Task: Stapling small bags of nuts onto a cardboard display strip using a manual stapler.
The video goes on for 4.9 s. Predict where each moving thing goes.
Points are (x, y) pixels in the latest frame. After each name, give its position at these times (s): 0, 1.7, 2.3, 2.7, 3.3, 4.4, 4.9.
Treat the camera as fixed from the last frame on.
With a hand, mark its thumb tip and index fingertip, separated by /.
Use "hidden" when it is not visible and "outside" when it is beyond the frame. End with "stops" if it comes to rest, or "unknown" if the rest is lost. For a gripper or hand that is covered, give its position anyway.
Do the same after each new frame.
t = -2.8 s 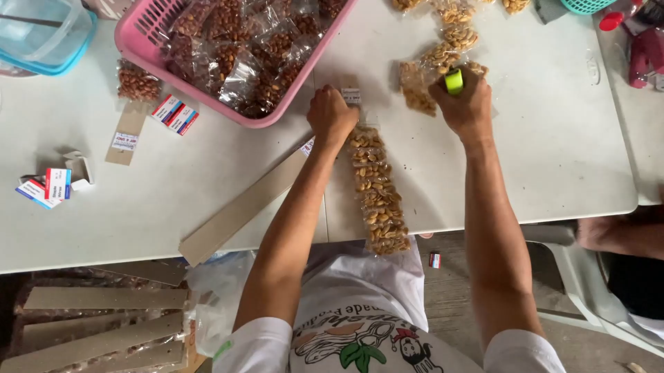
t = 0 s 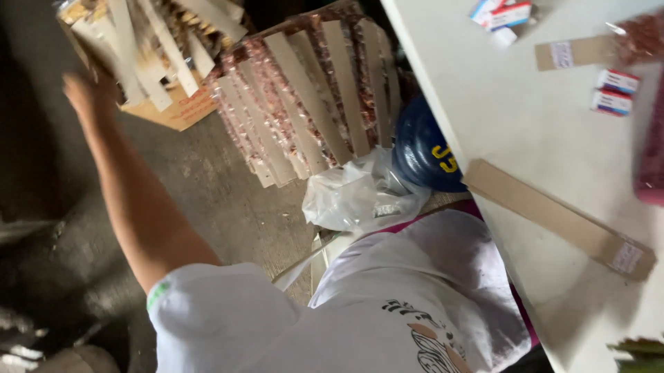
lime green stapler: (638, 354) outside outside outside (639, 363) outside outside
cardboard display strip: (558, 220) (558, 220) outside outside outside outside outside
small bag of golden nuts: hidden hidden hidden outside (623, 320) (661, 333) (627, 311)
left hand: (106, 86)/(114, 67) (473, 132)/(494, 106) outside outside outside/(662, 256) outside outside
right hand: outside/(651, 319) outside outside outside (626, 358)/(643, 353) outside outside

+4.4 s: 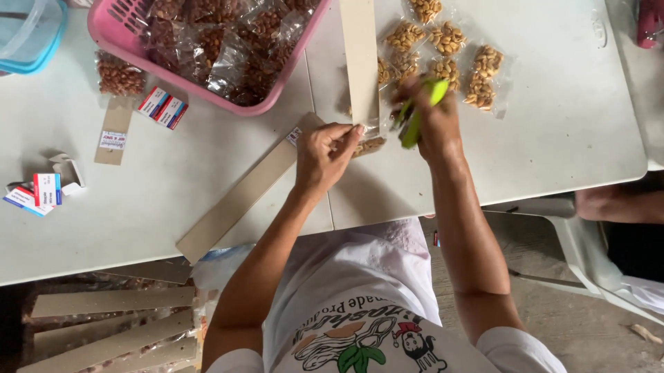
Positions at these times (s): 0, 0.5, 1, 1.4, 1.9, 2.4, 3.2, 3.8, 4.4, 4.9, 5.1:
lime green stapler: (420, 109) (406, 94) (448, 122) (414, 120) (452, 88) (427, 87) (436, 101) (424, 87) (461, 69) (468, 92) (412, 90)
cardboard display strip: (360, 47) (379, 51) (326, 49) (345, 43) (379, 48) (388, 46) (366, 56) (383, 61) (356, 57) stops
small bag of golden nuts: (367, 143) (362, 143) (359, 143) (372, 146) (389, 148) (397, 154) (383, 167) (385, 172) (383, 179) stops
small bag of golden nuts: (434, 116) (434, 116) (422, 140) (375, 135) (390, 138) (402, 144) (392, 154) (385, 160) (383, 166) stops
small bag of golden nuts: (479, 92) (479, 92) (479, 92) (479, 92) (479, 92) (479, 92) (395, 150) (386, 145) (382, 149) (376, 146) (377, 155)
small bag of golden nuts: (444, 73) (444, 73) (444, 73) (444, 73) (444, 73) (444, 73) (444, 73) hidden hidden (414, 108) (373, 134)
left hand: (362, 131)/(365, 137) (373, 133)/(375, 142) (344, 124)/(343, 115) (354, 123)/(358, 117) (377, 128)/(381, 131) (388, 133)/(394, 129) (365, 117)/(368, 116) (372, 129)/(376, 127) (364, 129)/(368, 128) (355, 120)/(359, 118) (352, 110)/(355, 114)
right hand: (408, 79)/(402, 86) (408, 54)/(405, 76) (427, 138)/(444, 140) (379, 138)/(394, 129) (473, 48)/(442, 65) (426, 49)/(418, 76) (408, 121)/(408, 108) (445, 49)/(415, 68) (435, 65)/(440, 72) (426, 111)/(434, 94) (385, 107)/(387, 92)

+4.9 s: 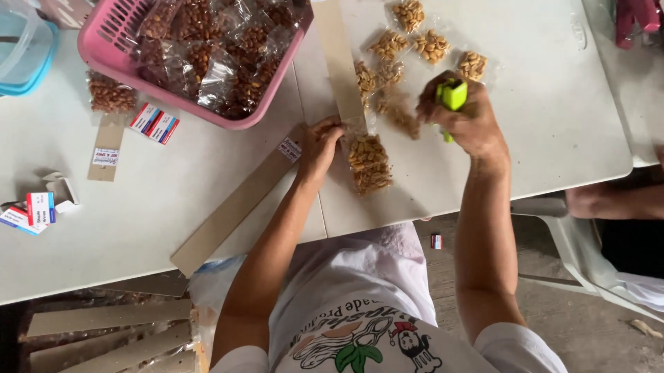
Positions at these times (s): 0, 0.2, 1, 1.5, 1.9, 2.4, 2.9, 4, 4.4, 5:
lime green stapler: (451, 99) (398, 98) (394, 93) (428, 94) (437, 109) (473, 121) (456, 129) (368, 89) (431, 78) (393, 90)
cardboard display strip: (342, 70) (344, 71) (377, 72) (337, 86) (337, 88) (329, 95) (340, 94) (348, 94) (334, 111) (348, 104)
small bag of golden nuts: (372, 182) (373, 185) (378, 186) (371, 200) (371, 200) (370, 201) (368, 200) (372, 199) (379, 206) (378, 207)
small bag of golden nuts: (370, 170) (370, 173) (369, 183) (368, 188) (367, 188) (366, 190) (366, 189) (370, 188) (374, 193) (374, 195)
small bag of golden nuts: (366, 153) (367, 163) (366, 171) (365, 176) (363, 175) (362, 178) (363, 178) (367, 180) stops
small bag of golden nuts: (400, 116) (362, 143) (375, 153) (359, 157) (359, 156) (353, 159) (359, 159) (362, 166) (363, 169) (367, 172)
small bag of golden nuts: hidden hidden hidden (393, 107) (384, 112) (438, 132) (402, 167) (360, 152) (355, 150) (364, 160)
small bag of golden nuts: (390, 74) (390, 74) (390, 74) (390, 74) (390, 74) (390, 74) (390, 74) (390, 74) (390, 74) (362, 140)
left hand: (345, 130)/(348, 127) (340, 120)/(344, 123) (363, 136)/(369, 140) (339, 134)/(342, 130) (342, 130)/(345, 122) (333, 135)/(335, 131) (343, 130)/(342, 124) (341, 135)/(351, 139) (335, 132)/(333, 156) (332, 126)/(338, 142)
right hand: (412, 118)/(419, 103) (373, 115)/(374, 101) (396, 54)/(388, 86) (403, 105)/(414, 107) (404, 106)/(411, 99) (456, 130)/(457, 115) (411, 149)/(416, 135) (362, 50)/(362, 73) (405, 76)/(430, 87) (364, 110)/(369, 95)

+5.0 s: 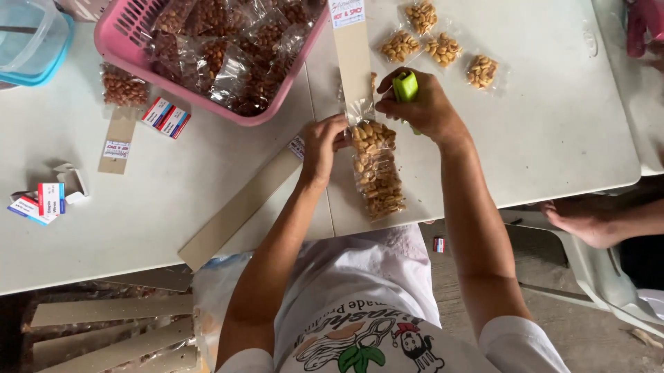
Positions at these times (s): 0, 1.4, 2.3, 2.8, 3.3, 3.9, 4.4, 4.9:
lime green stapler: (406, 89) (495, 81) (422, 70) (383, 73) (460, 57) (389, 91) (405, 80) (383, 65)
cardboard display strip: (360, 102) (358, 127) (375, 111) (371, 124) (359, 135) (363, 129) (359, 126) (374, 131)
small bag of golden nuts: (386, 205) (394, 221) (399, 219) (400, 220) (402, 223) (402, 225) (402, 223) (400, 228)
small bag of golden nuts: (383, 194) (391, 210) (395, 208) (396, 208) (396, 212) stops
small bag of golden nuts: (380, 182) (386, 198) (393, 196) (391, 197) (390, 200) stops
small bag of golden nuts: (377, 170) (381, 186) (389, 184) (387, 185) (384, 189) (385, 190) (384, 189) (387, 193)
small bag of golden nuts: (373, 159) (376, 173) (386, 171) (383, 172) (377, 176) (380, 179) (378, 176) (383, 182)
small bag of golden nuts: (372, 138) (370, 154) (384, 158) (380, 159) (371, 163) (375, 166) (372, 163) (380, 170)
small bag of golden nuts: (480, 72) (471, 71) (381, 141) (372, 140) (364, 145) (372, 154) (368, 151) (376, 158)
small bag of golden nuts: (443, 49) (443, 49) (443, 49) (443, 49) (436, 82) (368, 134) (363, 132) (371, 134)
left hand: (343, 123)/(349, 140) (347, 130)/(346, 130) (367, 124)/(371, 120) (356, 123)/(362, 120) (340, 118)/(336, 130) (340, 115)/(348, 121) (342, 111)/(351, 119) (356, 116)/(365, 116)
right hand: (375, 108)/(380, 93) (487, 94)/(487, 96) (438, 28)/(408, 47) (380, 33)/(383, 65) (444, 79)/(466, 57) (365, 126)/(372, 86) (371, 91)/(382, 69) (384, 22)/(384, 58)

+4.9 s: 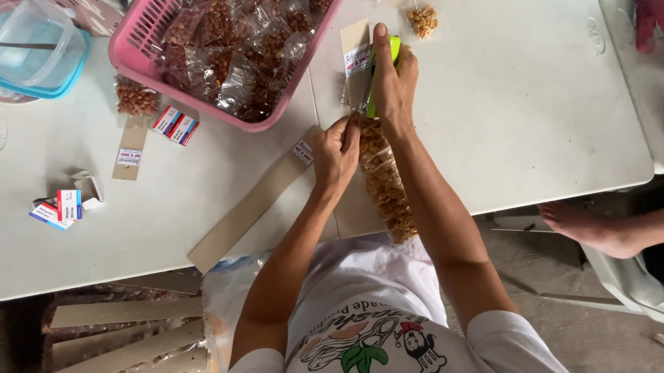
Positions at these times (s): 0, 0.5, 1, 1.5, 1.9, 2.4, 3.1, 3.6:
lime green stapler: (382, 73) (400, 84) (409, 80) (412, 57) (376, 67) (370, 86) (376, 153) (435, 70)
cardboard display strip: (375, 137) (362, 148) (372, 144) (378, 144) (376, 149) (363, 164) (371, 160) (381, 163)
small bag of golden nuts: (403, 232) (414, 232) (411, 236) (413, 235) (407, 237) (423, 239) (413, 240) (421, 243)
small bag of golden nuts: (398, 221) (406, 221) (405, 225) (408, 225) (402, 225) (414, 229) (407, 229) (415, 231)
small bag of golden nuts: (393, 209) (398, 211) (400, 214) (402, 213) (396, 214) (406, 218) (401, 218) (409, 220)
small bag of golden nuts: (389, 198) (391, 200) (394, 204) (397, 203) (392, 203) (397, 208) (395, 208) (403, 210)
small bag of golden nuts: (385, 186) (384, 189) (389, 192) (391, 191) (388, 192) (388, 198) (390, 198) (397, 198)
small bag of golden nuts: (381, 175) (377, 177) (383, 180) (387, 180) (384, 180) (379, 187) (384, 187) (392, 188)
small bag of golden nuts: (378, 163) (370, 164) (379, 170) (383, 168) (379, 169) (371, 176) (379, 177) (386, 178)
small bag of golden nuts: (372, 140) (360, 144) (369, 149) (379, 155) (371, 160) (362, 165) (373, 167) (382, 168)
small bag of golden nuts: (396, 52) (396, 52) (376, 138) (373, 132) (371, 139) (347, 147) (364, 152) (377, 157)
small bag of golden nuts: (363, 90) (363, 90) hidden hidden hidden (369, 101) (352, 135) (372, 134)
left hand: (356, 122)/(366, 122) (334, 126)/(340, 138) (343, 122)/(354, 118) (355, 115)/(360, 113) (354, 120)/(360, 114) (321, 130)/(329, 129) (343, 112)/(350, 122) (346, 123)/(348, 146)
right hand: (381, 31)/(383, 65) (401, 99)/(407, 81) (376, 103)/(380, 89) (419, 9)/(394, 36) (373, 27)/(366, 55) (375, 89)/(373, 87) (348, 156)/(353, 151) (450, 29)/(423, 47)

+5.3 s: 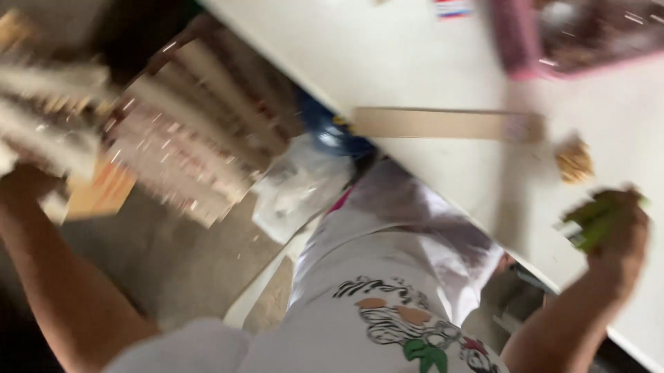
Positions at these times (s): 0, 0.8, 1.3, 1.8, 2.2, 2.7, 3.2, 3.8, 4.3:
lime green stapler: (597, 220) (635, 250) (634, 186) (615, 207) (620, 206) (623, 180) (621, 185) (624, 183) outside
cardboard display strip: (448, 124) (467, 122) (452, 102) outside (583, 33) (647, 78) (641, 83) (657, 87) outside
small bag of golden nuts: (574, 162) (574, 162) (600, 173) (587, 185) (580, 178) (561, 180) (557, 184) (562, 181) (599, 187)
right hand: (636, 192)/(596, 198) (608, 235)/(609, 240) (617, 187)/(627, 171) (605, 208)/(610, 193) (588, 195)/(599, 189) (579, 163)/(597, 162) (578, 168)/(600, 165) (595, 163)/(607, 160) outside

